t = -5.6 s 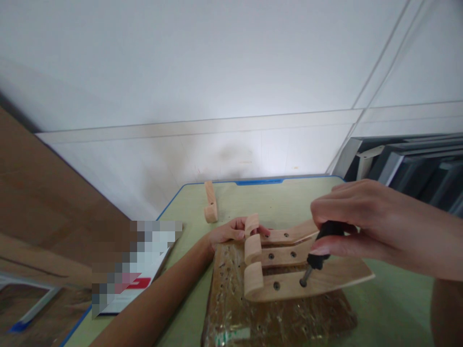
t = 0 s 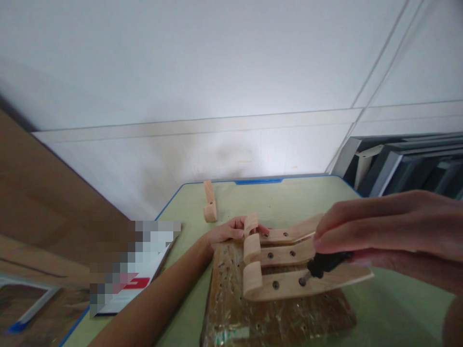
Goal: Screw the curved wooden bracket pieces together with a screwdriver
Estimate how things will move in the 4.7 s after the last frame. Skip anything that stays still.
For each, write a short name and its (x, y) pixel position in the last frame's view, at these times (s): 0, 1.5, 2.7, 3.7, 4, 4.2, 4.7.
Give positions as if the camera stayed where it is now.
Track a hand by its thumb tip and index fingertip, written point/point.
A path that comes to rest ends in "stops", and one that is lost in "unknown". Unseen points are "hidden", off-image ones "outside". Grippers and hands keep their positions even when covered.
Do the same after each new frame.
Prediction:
black-handled screwdriver: (324, 262) (303, 247) (308, 249) (298, 244) (297, 242) (297, 239) (298, 234)
left hand: (246, 239)/(262, 232) (248, 231)/(258, 231) (249, 231)/(259, 230) (247, 235)/(259, 232) (247, 234)/(258, 231) (249, 229)/(258, 231) (247, 239)/(257, 233)
right hand: (360, 260)/(331, 269) (300, 237)/(294, 238) (305, 251)/(308, 242) (292, 237)/(288, 231) (290, 234)/(292, 231) (292, 230)/(297, 229) (292, 224)/(299, 222)

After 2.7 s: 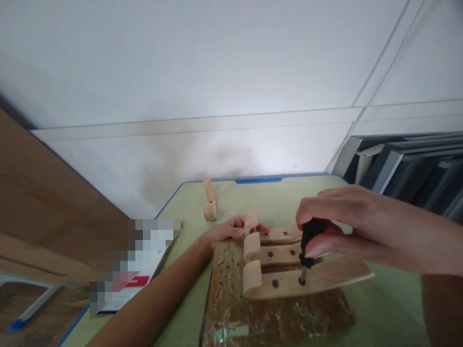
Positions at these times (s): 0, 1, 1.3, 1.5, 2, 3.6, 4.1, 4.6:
black-handled screwdriver: (308, 247) (298, 241) (298, 240) (297, 237) (298, 232) hidden (319, 248) (317, 244)
right hand: (306, 248)/(308, 240) (292, 234)/(288, 229) (290, 231)/(292, 229) (292, 228)/(297, 227) (292, 221)/(299, 220) unknown

